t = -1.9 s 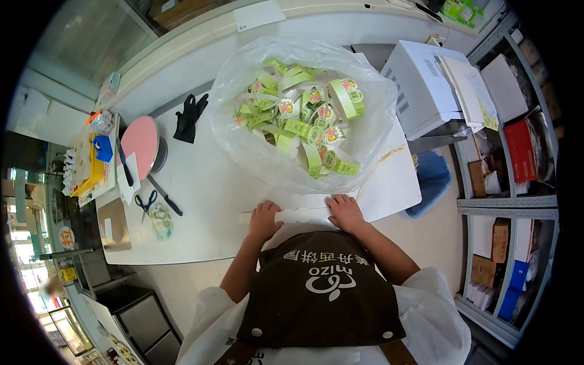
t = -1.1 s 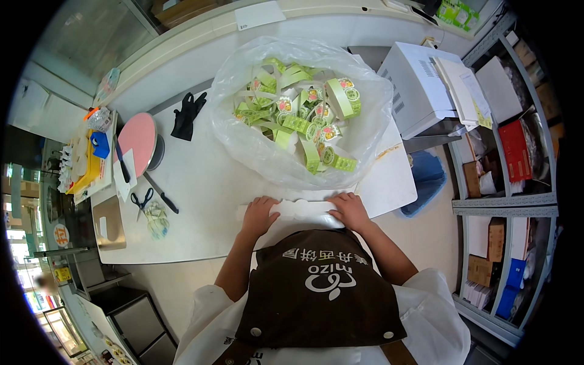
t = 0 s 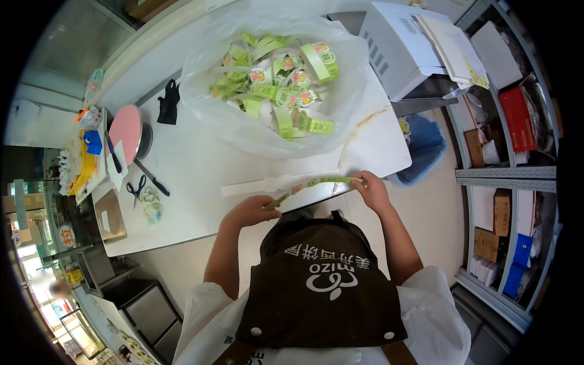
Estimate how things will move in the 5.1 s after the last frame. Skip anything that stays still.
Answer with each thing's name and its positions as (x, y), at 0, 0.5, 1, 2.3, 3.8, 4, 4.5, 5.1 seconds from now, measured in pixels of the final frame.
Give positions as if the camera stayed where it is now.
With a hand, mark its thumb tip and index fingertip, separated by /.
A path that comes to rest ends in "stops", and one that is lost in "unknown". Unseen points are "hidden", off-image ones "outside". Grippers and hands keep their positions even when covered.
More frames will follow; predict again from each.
green printed paper band: (303, 186) (341, 196) (363, 242) (352, 187) (291, 164) (283, 169) (273, 182) (251, 151)
left hand: (277, 210)/(275, 208) (277, 184)/(283, 185) (305, 183)/(312, 200) (339, 175)/(331, 183) (288, 178)/(289, 153) (286, 180)/(285, 156) (275, 195)/(278, 164) (250, 164)/(243, 129)
right hand: (353, 183)/(356, 179) (387, 207)/(389, 204) (426, 208)/(421, 208) (348, 203)/(355, 163) (308, 139)/(305, 139) (293, 160)/(296, 164) (280, 175)/(281, 179) (276, 173)/(275, 165)

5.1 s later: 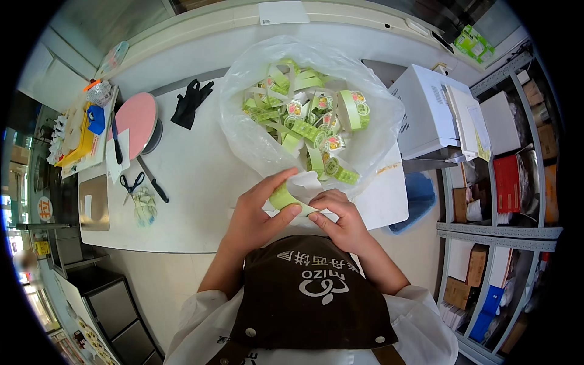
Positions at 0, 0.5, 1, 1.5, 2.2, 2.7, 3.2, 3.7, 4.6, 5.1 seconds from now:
green printed paper band: (294, 194) (319, 208) (317, 189) (320, 196) (308, 200) (319, 201) (319, 200) (319, 198) (272, 107) (285, 102)
left hand: (296, 209)/(294, 172) (315, 214)/(323, 190) (315, 213)/(318, 170) (322, 220)/(328, 194) (309, 209)/(310, 177) (319, 223)/(328, 200) (314, 216)/(321, 181) (309, 203)/(314, 190) (291, 153)/(301, 151) (291, 225)/(282, 222)
right hand: (312, 219)/(311, 211) (321, 205)/(311, 200) (319, 221)/(314, 211) (319, 221)/(317, 206) (318, 216)/(316, 210) (320, 218)/(317, 206) (317, 222)/(316, 213) (317, 215)/(318, 204) (332, 196)/(321, 197) (318, 225)/(319, 209)

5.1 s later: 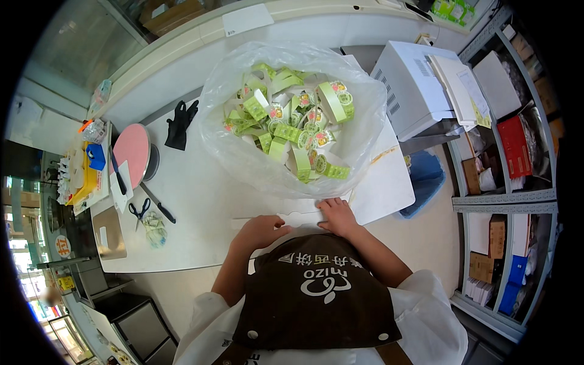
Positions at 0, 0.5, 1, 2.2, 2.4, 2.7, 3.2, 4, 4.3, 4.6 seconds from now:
green printed paper band: (299, 219) (300, 214) (297, 217) (299, 207) (298, 216) (300, 228) (315, 190) (301, 207) (303, 208) (306, 214)
left hand: (291, 227)/(283, 226) (287, 220)/(281, 219) (282, 225)/(274, 203) (288, 228)/(289, 206) (291, 232)/(293, 210) (288, 244)/(291, 234) (240, 208)/(242, 203) (286, 198)/(283, 206) (294, 201)/(289, 203) (297, 208)/(300, 200)
right hand: (322, 223)/(320, 206) (323, 219)/(321, 207) (322, 222)/(316, 212) (363, 184)/(350, 160) (363, 181)/(349, 170) (382, 164)/(370, 166) (418, 152)/(407, 153) (315, 213)/(315, 203) stops

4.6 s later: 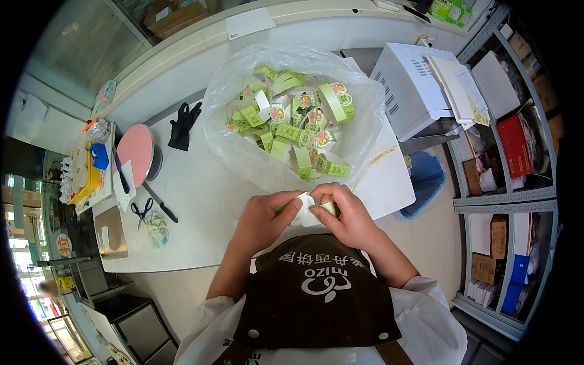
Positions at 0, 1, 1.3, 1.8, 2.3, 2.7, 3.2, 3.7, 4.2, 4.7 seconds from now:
green printed paper band: (307, 208) (309, 209) (307, 210) (308, 213) (310, 215) (310, 216) (305, 210) (297, 200) (313, 215) (303, 196)
left hand: (298, 204)/(300, 196) (300, 208)/(303, 195) (306, 216)/(308, 195) (314, 226)/(313, 196) (315, 225)/(316, 200) (312, 226)/(310, 205) (300, 226)/(297, 200) (297, 217)/(288, 171) (307, 217)/(315, 189) (299, 210)/(290, 169)
right hand: (315, 212)/(314, 195) (317, 209)/(316, 198) (317, 205)/(316, 196) (316, 202)/(316, 195) (320, 199)/(320, 191) (321, 198)/(320, 188) (324, 205)/(320, 186) (313, 221)/(308, 212) (307, 221)/(298, 207) (309, 227)/(298, 218)

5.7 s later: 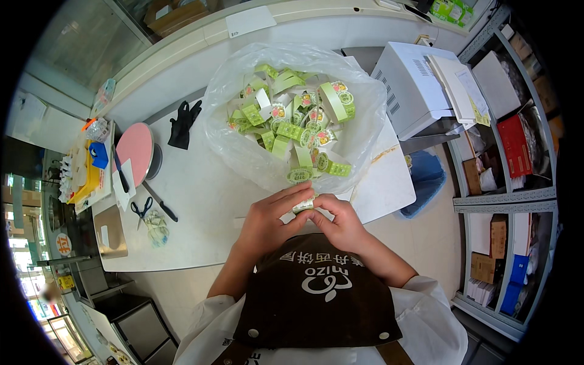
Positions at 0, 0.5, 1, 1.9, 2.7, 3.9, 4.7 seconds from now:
green printed paper band: (302, 196) (299, 186) (314, 186) (312, 198) (307, 207) (314, 221) (313, 222)
left hand: (306, 214)/(311, 190) (304, 210)/(309, 194) (296, 212)/(294, 178) (298, 208)/(295, 177) (291, 213)/(296, 205) (304, 231)/(311, 209) (302, 230)/(307, 194)
right hand: (310, 217)/(307, 206) (321, 196)/(311, 198) (322, 200)/(316, 197) (330, 204)/(320, 201) (332, 201)/(325, 202) (324, 199)/(308, 207) (324, 211)/(314, 217)

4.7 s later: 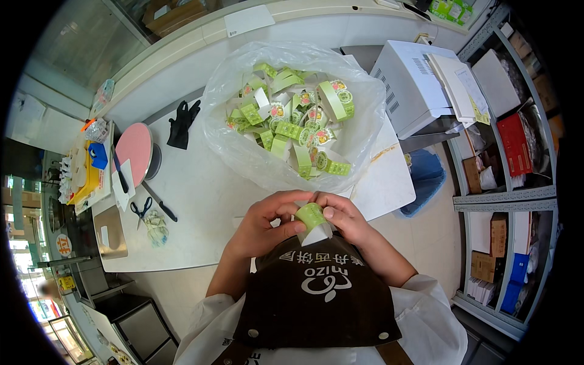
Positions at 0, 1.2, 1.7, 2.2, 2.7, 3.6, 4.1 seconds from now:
green printed paper band: (312, 221) (315, 207) (320, 214) (255, 108) stops
left hand: (301, 230)/(305, 193) (308, 217)/(305, 188) (291, 200)/(297, 192) (293, 178)/(301, 178) (269, 226)/(262, 214) (269, 220)/(263, 217) (262, 223)/(258, 225)
right hand: (323, 210)/(313, 216) (329, 191)/(321, 197) (363, 167)/(346, 160) (328, 204)/(325, 199) (321, 220)/(318, 204) (336, 217)/(334, 205) (345, 227)/(341, 219)

